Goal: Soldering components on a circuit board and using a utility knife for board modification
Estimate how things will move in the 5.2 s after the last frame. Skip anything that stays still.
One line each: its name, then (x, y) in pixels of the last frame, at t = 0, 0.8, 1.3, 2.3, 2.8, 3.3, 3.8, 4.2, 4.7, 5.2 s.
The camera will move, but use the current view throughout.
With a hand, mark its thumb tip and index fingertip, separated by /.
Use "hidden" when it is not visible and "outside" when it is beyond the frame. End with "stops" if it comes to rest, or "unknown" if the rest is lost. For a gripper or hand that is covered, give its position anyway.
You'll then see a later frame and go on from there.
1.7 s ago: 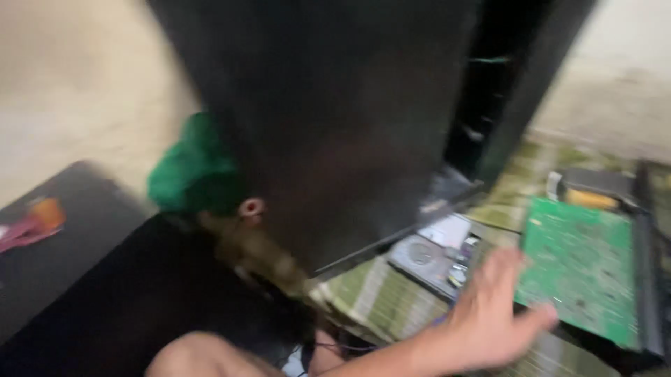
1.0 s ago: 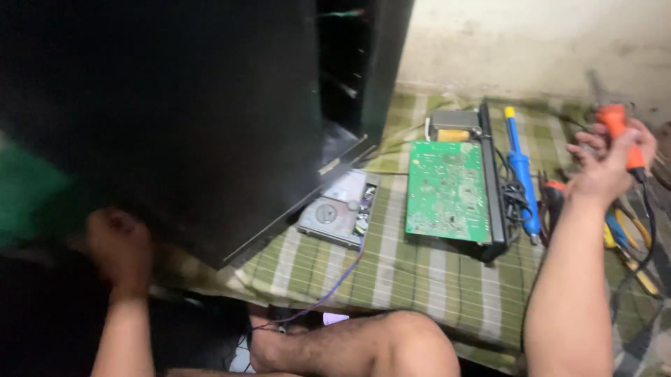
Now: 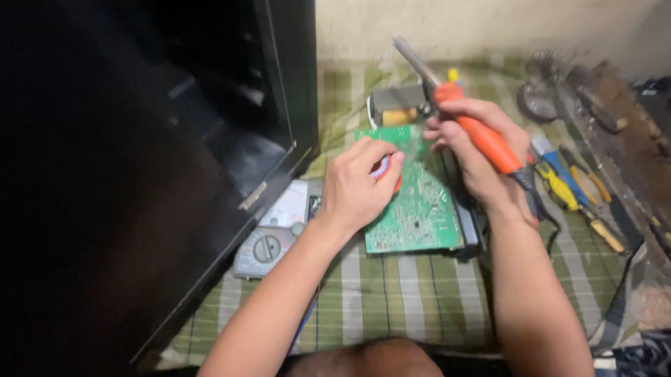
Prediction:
orange-handled soldering iron: (457, 108) (425, 123) (543, 99) (492, 151) (485, 154) (480, 155) (478, 156) (480, 156) (488, 153) (490, 153)
small red spool of solder wire: (386, 172) (379, 186) (342, 211) (348, 225) stops
left hand: (399, 155)/(395, 156) (388, 180)/(394, 169) (354, 199)/(356, 191) (361, 205)/(364, 212) stops
right hand: (446, 122)/(448, 103) (415, 141)/(409, 123) (558, 93)/(555, 90) (495, 124)/(496, 133) (487, 128)/(486, 137) (481, 130)/(481, 145) (478, 130)/(482, 147) (481, 130)/(483, 147) (492, 127)/(490, 133) (495, 127)/(494, 129)

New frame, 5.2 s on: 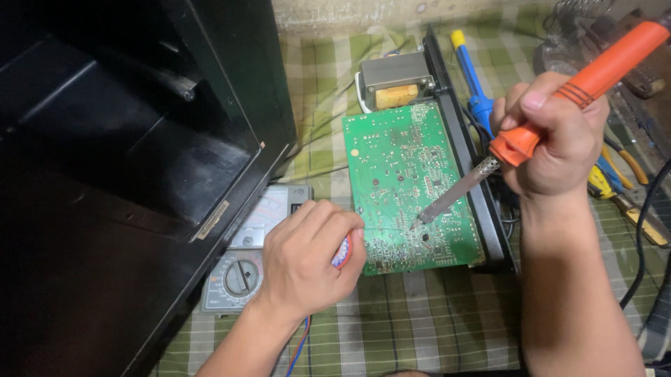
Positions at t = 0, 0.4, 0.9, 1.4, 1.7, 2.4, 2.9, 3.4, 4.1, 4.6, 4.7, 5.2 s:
orange-handled soldering iron: (523, 140) (519, 142) (515, 144) (518, 144) (515, 145) (513, 148) (510, 149) (512, 148) stops
right hand: (531, 104)/(529, 108) (525, 107)/(521, 115) (521, 108)/(517, 119) (521, 109)/(519, 119) (518, 109)/(517, 128) (517, 112)/(517, 128) (512, 113)/(512, 134) (515, 114)/(517, 132) (522, 112)/(519, 129) (519, 113)/(516, 132) (519, 113)/(515, 130) (524, 112)/(519, 119)

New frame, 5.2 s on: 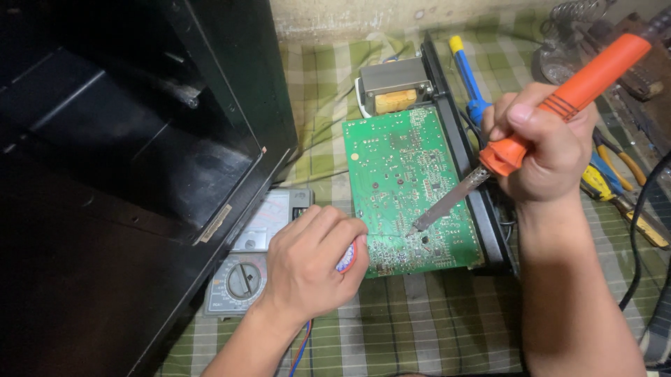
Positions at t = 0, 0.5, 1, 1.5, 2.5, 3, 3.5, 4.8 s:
orange-handled soldering iron: (512, 151) (509, 152) (520, 147) (519, 148) (519, 152) (519, 154) (516, 154) (528, 149)
right hand: (518, 116)/(514, 123) (510, 116)/(510, 131) (527, 112)/(523, 120) (525, 112)/(521, 119) (523, 117)/(519, 137) (524, 119)/(521, 138) (522, 118)/(518, 137) (536, 115)/(531, 133)

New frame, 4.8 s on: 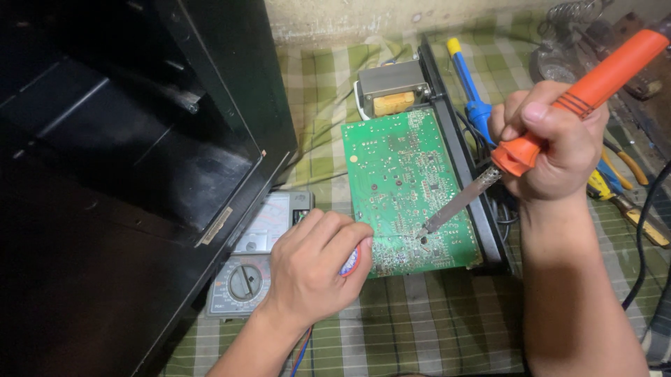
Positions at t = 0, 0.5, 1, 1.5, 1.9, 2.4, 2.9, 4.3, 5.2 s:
right hand: (530, 115)/(526, 133) (516, 120)/(514, 139) (517, 119)/(514, 138) (537, 114)/(531, 127) (521, 119)/(520, 137) (515, 118)/(514, 139) (515, 119)/(515, 140) (518, 118)/(519, 137) (539, 113)/(535, 118)

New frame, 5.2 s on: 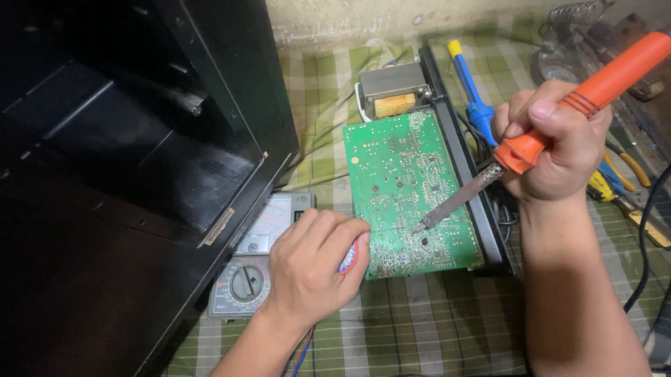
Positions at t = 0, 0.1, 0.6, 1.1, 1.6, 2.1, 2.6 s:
right hand: (540, 114)/(535, 119) (539, 113)/(534, 118) (527, 116)/(524, 131) (523, 116)/(520, 125) (522, 116)/(520, 131) (522, 117)/(520, 131) (529, 115)/(526, 131)

